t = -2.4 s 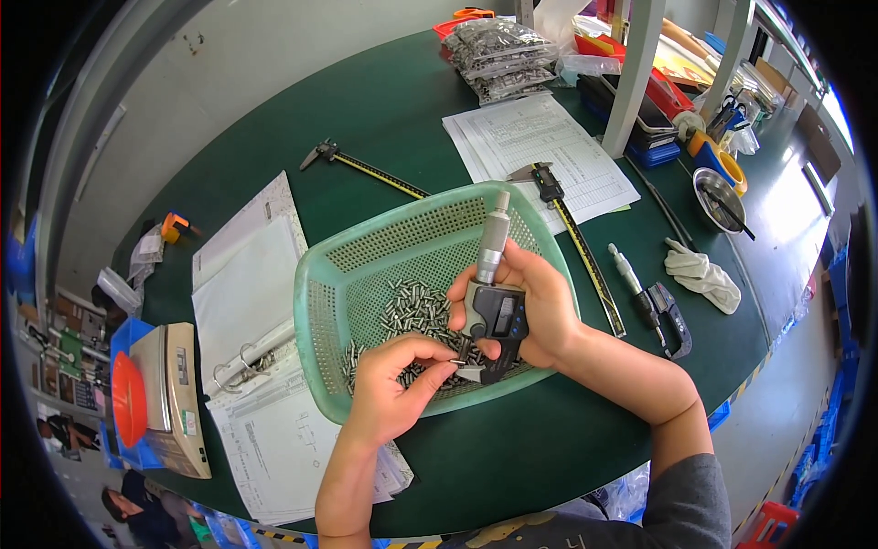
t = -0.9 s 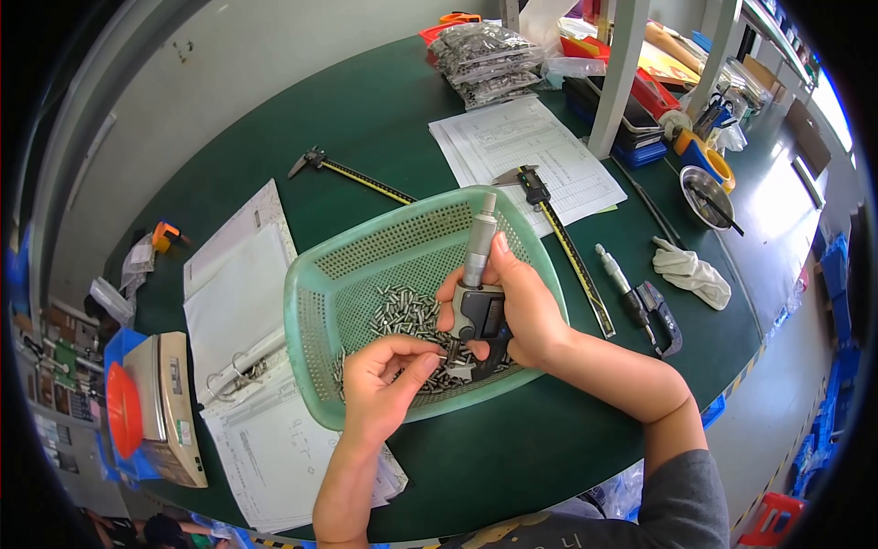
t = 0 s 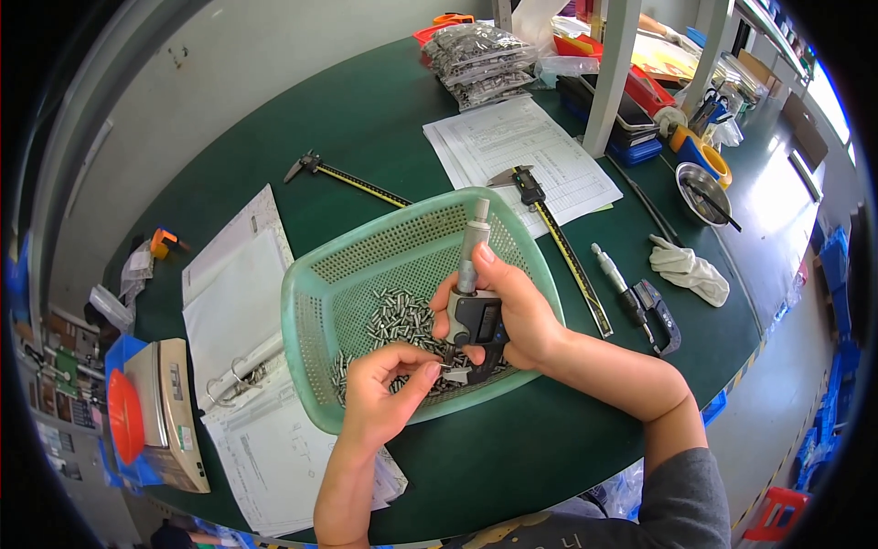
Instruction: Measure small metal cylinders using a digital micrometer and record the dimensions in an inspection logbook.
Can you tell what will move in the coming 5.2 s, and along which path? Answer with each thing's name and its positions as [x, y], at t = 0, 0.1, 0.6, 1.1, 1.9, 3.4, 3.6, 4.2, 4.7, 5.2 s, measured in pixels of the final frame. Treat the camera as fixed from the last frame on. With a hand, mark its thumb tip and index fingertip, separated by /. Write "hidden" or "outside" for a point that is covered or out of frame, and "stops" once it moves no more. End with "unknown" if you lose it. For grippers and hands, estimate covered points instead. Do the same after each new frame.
left hand: [437, 368]/[436, 363] [437, 370]/[437, 366] [444, 377]/[442, 374] [378, 378]/[370, 363] [437, 376]/[434, 359] [438, 372]/[431, 356] unknown

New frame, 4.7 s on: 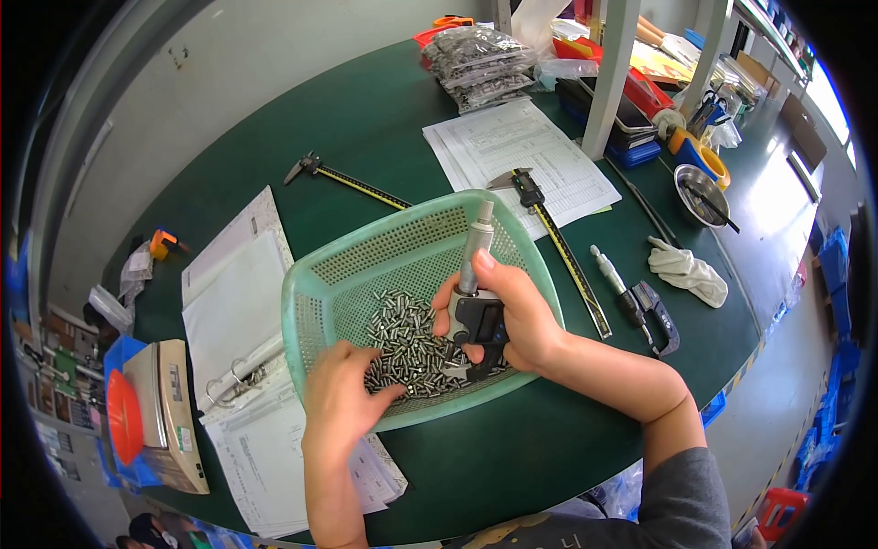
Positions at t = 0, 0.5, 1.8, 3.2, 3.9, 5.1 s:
digital micrometer: [476, 318] [472, 320] [467, 326] [574, 219] [546, 224] [477, 299]
small metal cylinder: hidden [408, 356] [448, 377] hidden hidden hidden
left hand: [394, 387]/[380, 357] [410, 367]/[404, 358] [441, 379]/[440, 374] [478, 376]/[495, 362] [407, 381]/[419, 356] [426, 353]/[427, 340]
right hand: [481, 245]/[441, 305] [488, 240]/[435, 301] [476, 252]/[428, 309] [617, 139]/[540, 178] [577, 151]/[499, 198] [502, 223]/[445, 275]

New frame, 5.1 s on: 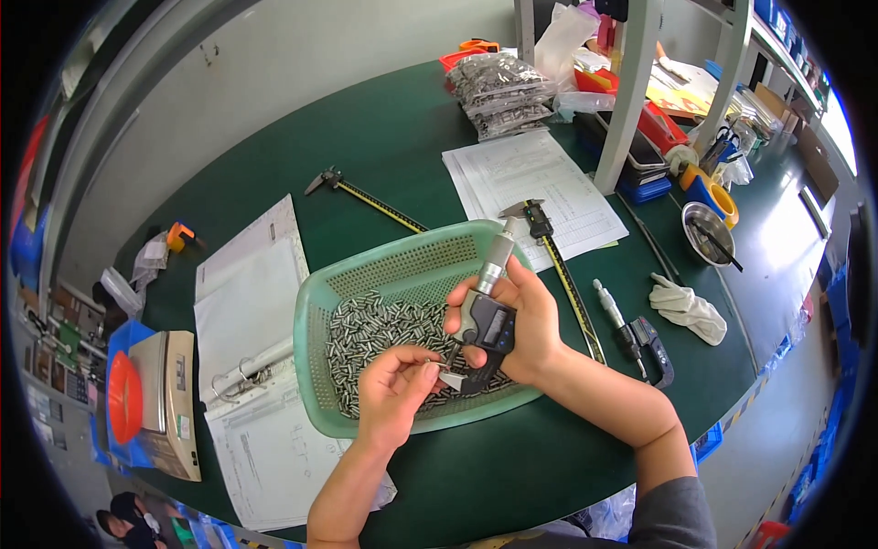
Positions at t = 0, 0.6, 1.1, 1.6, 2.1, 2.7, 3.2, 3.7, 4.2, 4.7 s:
small metal cylinder: [442, 364] [451, 372] [451, 372] [449, 368] [448, 371] [450, 378] [448, 375] [454, 382] [444, 373] [451, 376]
left hand: [433, 367]/[435, 355] [443, 377]/[444, 363] [443, 377]/[443, 368] [441, 374]/[446, 366] [444, 380]/[446, 362] [445, 377]/[448, 365] [437, 377]/[444, 369] [448, 385]/[450, 381] [434, 371]/[431, 345] [440, 374]/[439, 354]
right hand: [515, 251]/[458, 296] [516, 251]/[463, 305] [509, 262]/[448, 317] [503, 262]/[453, 314] [507, 261]/[456, 308] [504, 260]/[454, 312] [511, 258]/[453, 312] [500, 267]/[450, 321] [505, 260]/[455, 309] [500, 263]/[456, 318]

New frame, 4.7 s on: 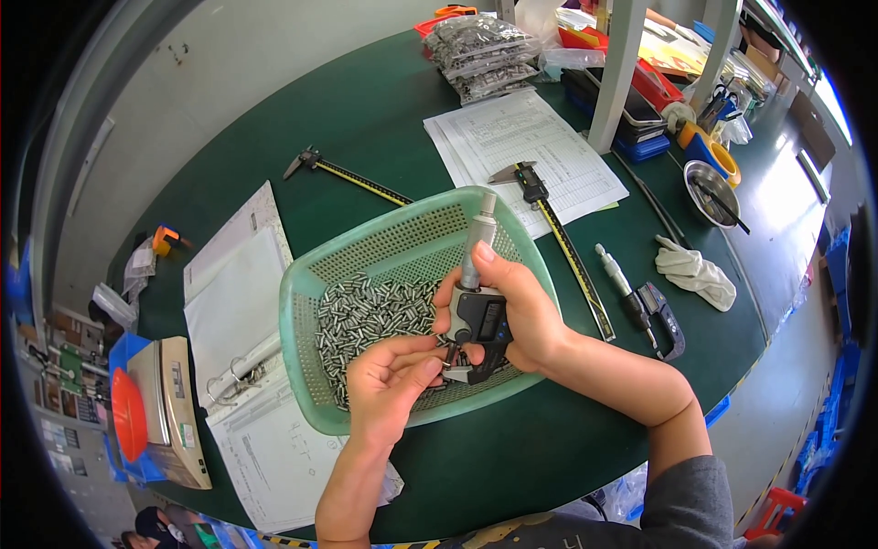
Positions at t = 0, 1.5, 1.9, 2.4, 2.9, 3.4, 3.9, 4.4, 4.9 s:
digital micrometer: [479, 316] [482, 311] [477, 325] [473, 321] [477, 320] [470, 328] [469, 344] [462, 348] [470, 333]
left hand: [433, 362]/[430, 339] [431, 390]/[424, 371] [424, 363]/[420, 358] [440, 369]/[443, 357] [437, 368]/[438, 357] [447, 372]/[443, 367] [450, 372]/[442, 366] [456, 361]/[437, 353] [445, 361]/[445, 355]

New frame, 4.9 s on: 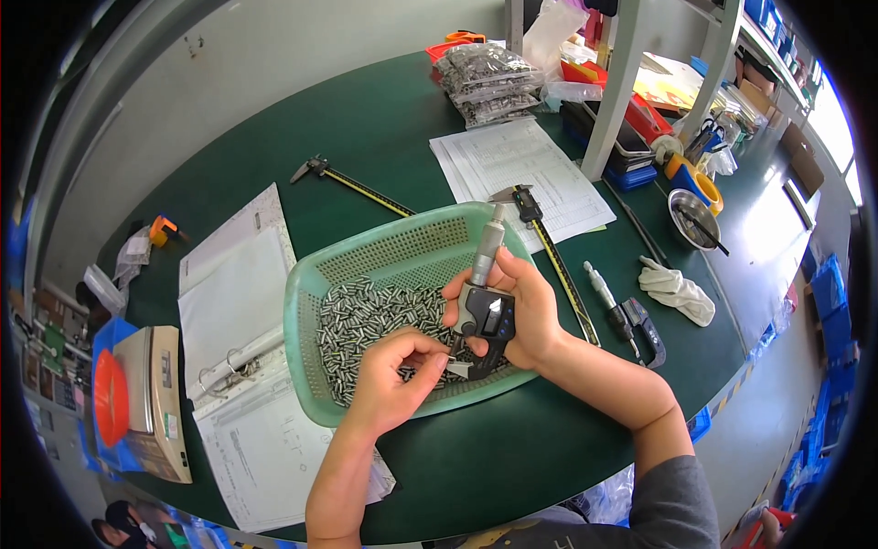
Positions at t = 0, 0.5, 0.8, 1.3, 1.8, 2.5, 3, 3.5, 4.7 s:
digital micrometer: [486, 313] [483, 311] [477, 312] [639, 239] [656, 280] [678, 288] stops
green plastic basket of metal cylinders: [412, 313] [412, 313] [412, 313] [408, 313] [399, 299] [388, 267] stops
inspection log sheet: [521, 180] [521, 180] [521, 180] [521, 180] [521, 180] [521, 180] [507, 191] [512, 190] [636, 374]
digital caliper with yellow scale: [551, 253] [551, 253] [551, 253] [551, 253] [551, 253] [551, 253] [551, 253] [538, 257] [537, 228]
left hand: [444, 360]/[445, 355] [440, 357]/[437, 347] [413, 346]/[412, 339] [470, 380]/[431, 386] [484, 368]/[440, 362] [427, 324]/[397, 336] [575, 294]/[563, 268] [563, 289]/[585, 269] [593, 291]/[594, 255]
right hand: [505, 240]/[453, 291] [492, 245]/[450, 293] [487, 244]/[430, 290] [648, 199]/[623, 221] [651, 268]/[668, 267] [617, 246]/[632, 244] [533, 162]/[551, 154] [547, 155]/[553, 153] [621, 306]/[585, 265]

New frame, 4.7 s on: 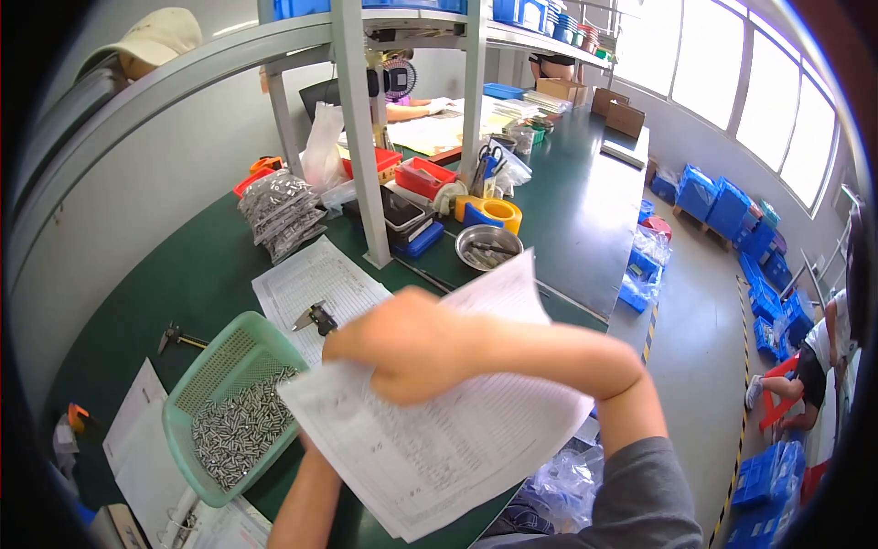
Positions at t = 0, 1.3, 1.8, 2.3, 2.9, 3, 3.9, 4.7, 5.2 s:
inspection log sheet: [446, 412] [338, 490] stops
black pen: [497, 250] [464, 272] [392, 496] [402, 500] [411, 514] [420, 525] [435, 536] [437, 535] [420, 523]
digital caliper with yellow scale: [329, 329] [395, 342] hidden hidden hidden hidden hidden hidden hidden
left hand: [370, 366]/[376, 332] outside outside outside outside outside outside stops
right hand: [388, 370]/[344, 352] [472, 270]/[460, 249] [386, 507]/[379, 489] [387, 506]/[376, 490] [365, 531]/[381, 529] [374, 538]/[385, 534] [390, 547]/[391, 542] [391, 544]/[394, 540] [380, 540]/[379, 534]

